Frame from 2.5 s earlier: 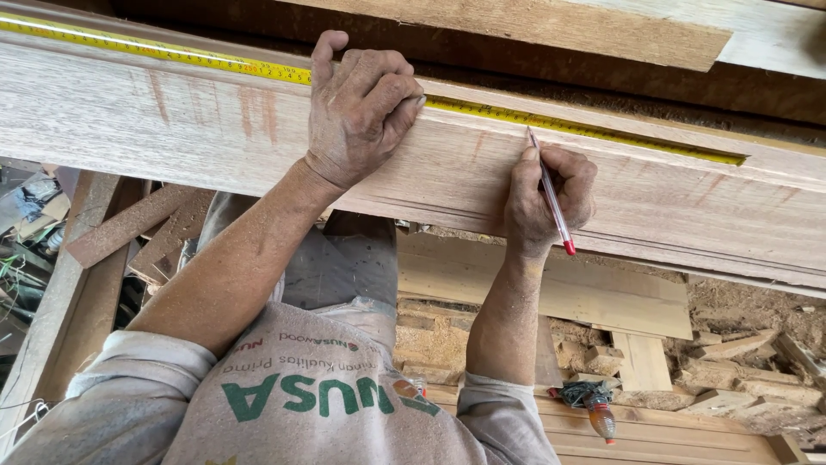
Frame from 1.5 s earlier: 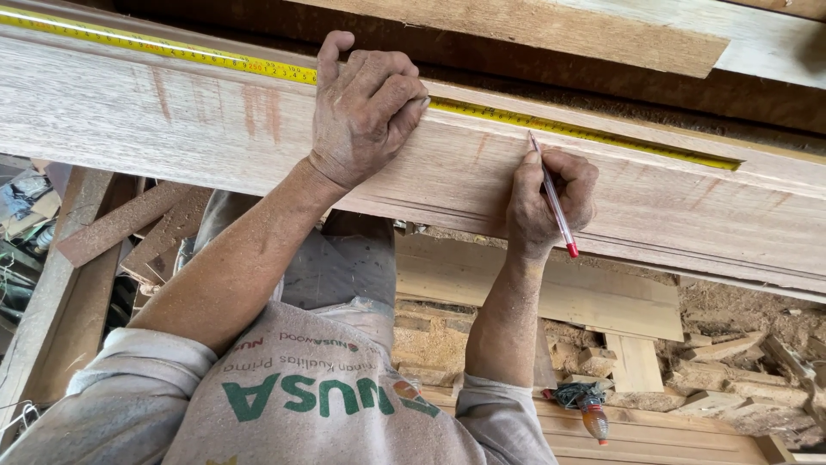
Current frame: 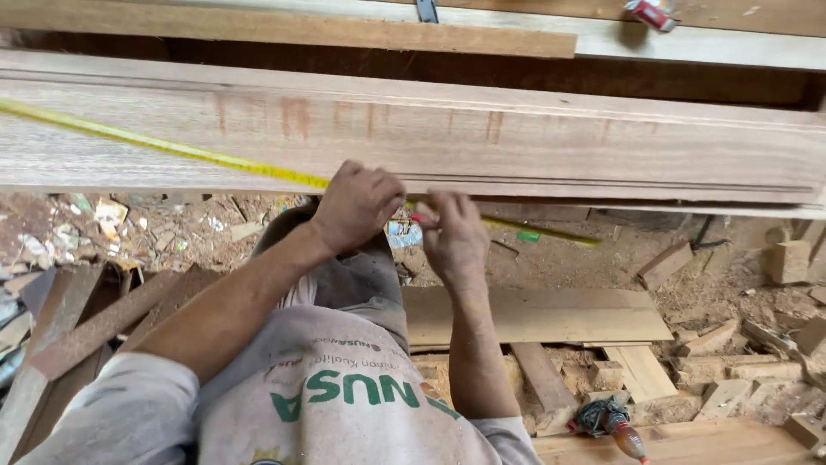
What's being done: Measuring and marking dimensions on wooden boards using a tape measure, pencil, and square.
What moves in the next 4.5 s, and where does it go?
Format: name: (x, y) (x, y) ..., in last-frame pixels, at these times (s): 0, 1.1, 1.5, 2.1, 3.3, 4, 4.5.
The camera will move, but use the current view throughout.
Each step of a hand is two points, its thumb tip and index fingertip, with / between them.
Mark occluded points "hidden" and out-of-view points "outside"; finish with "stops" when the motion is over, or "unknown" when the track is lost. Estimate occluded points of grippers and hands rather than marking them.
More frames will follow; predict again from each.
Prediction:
yellow measuring tape: (299, 178) (441, 249) (610, 155) (617, 115) (577, 108) (580, 108) (584, 108)
clear pen with red cap: (421, 218) (494, 253) (679, 150) (696, 110) (704, 106) stops
left hand: (406, 203)/(402, 193) (401, 237)/(391, 231) (444, 133)/(437, 132) (483, 99)/(464, 97) (474, 85)/(468, 89) stops
right hand: (423, 212)/(431, 195) (490, 263)/(499, 257) (670, 159)/(680, 160) (687, 119)/(700, 126) (682, 113)/(693, 116) stops

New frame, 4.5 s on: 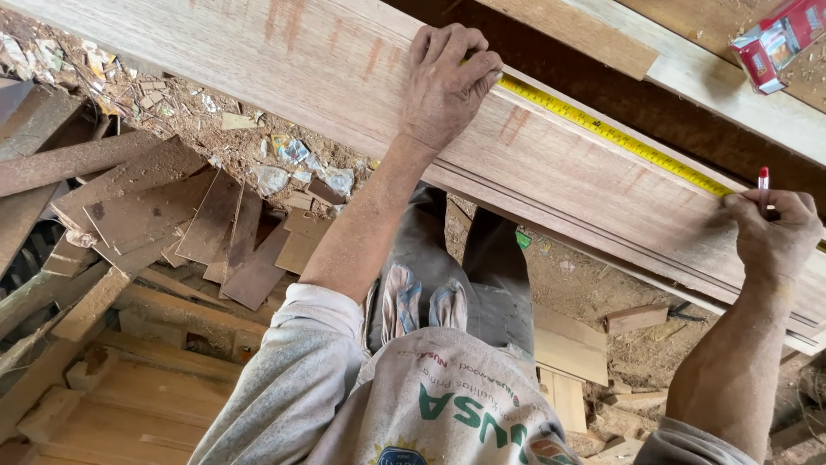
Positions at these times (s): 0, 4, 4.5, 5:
yellow measuring tape: (626, 142) (762, 225) (733, 214) (716, 191)
clear pen with red cap: (763, 191) outside hidden hidden
left hand: (502, 63)/(494, 69) (546, 50)/(551, 49) (425, 71)/(435, 38) (486, 82)/(496, 67)
right hand: (731, 196)/(744, 192) outside outside outside/(802, 277)

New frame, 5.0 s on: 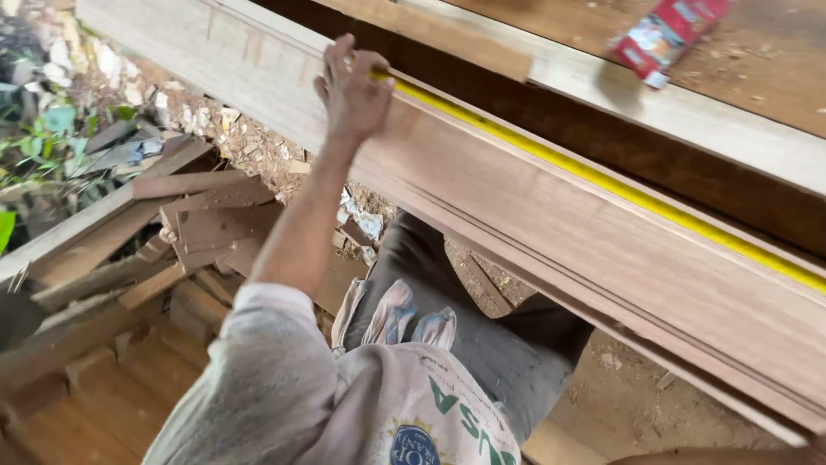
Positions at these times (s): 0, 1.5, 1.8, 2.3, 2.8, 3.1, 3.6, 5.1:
yellow measuring tape: (619, 189) (509, 136) (508, 136) (507, 136) (507, 136) (507, 136) (509, 137) (569, 133)
clear pen with red cap: hidden (401, 109) (403, 110) (404, 110) (404, 111) (403, 111) (405, 109) (479, 122)
left hand: (388, 83)/(388, 67) (350, 46)/(366, 55) (352, 46)/(367, 54) (353, 45)/(367, 51) (354, 48)/(367, 52) (353, 47)/(367, 52) (355, 49)/(368, 54) outside
right hand: outside/(809, 336) (391, 89)/(392, 88) (393, 91)/(394, 89) (395, 92)/(396, 89) (396, 92)/(395, 90) (395, 93)/(396, 91) (395, 92)/(397, 90) (465, 128)/(473, 132)

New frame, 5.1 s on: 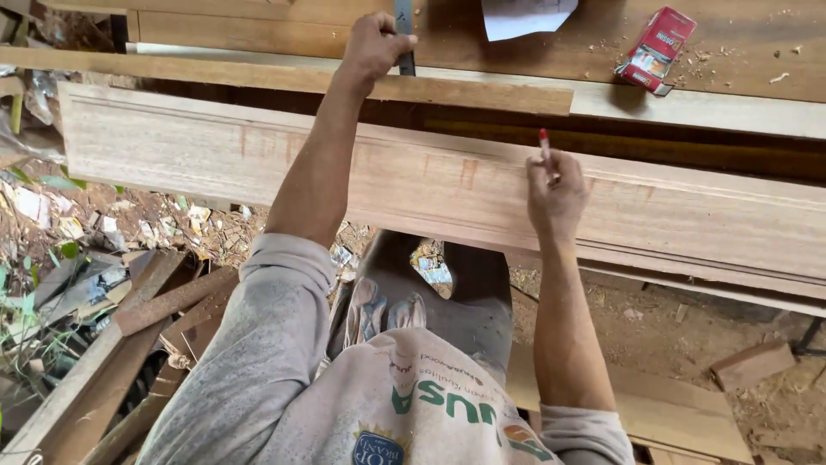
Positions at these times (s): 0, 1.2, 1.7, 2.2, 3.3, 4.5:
clear pen with red cap: (546, 154) (446, 231) (447, 234) (444, 225) stops
dark metal try square: (404, 28) (418, 162) (426, 167) stops
left hand: (416, 41)/(397, 39) (407, 149)/(396, 128) (426, 131)/(422, 109) (432, 163)/(420, 109) stops
right hand: (535, 161)/(542, 162) (420, 234)/(424, 227) (423, 236)/(428, 235) (419, 228)/(428, 229) (426, 228)/(431, 230) (428, 230)/(429, 233)

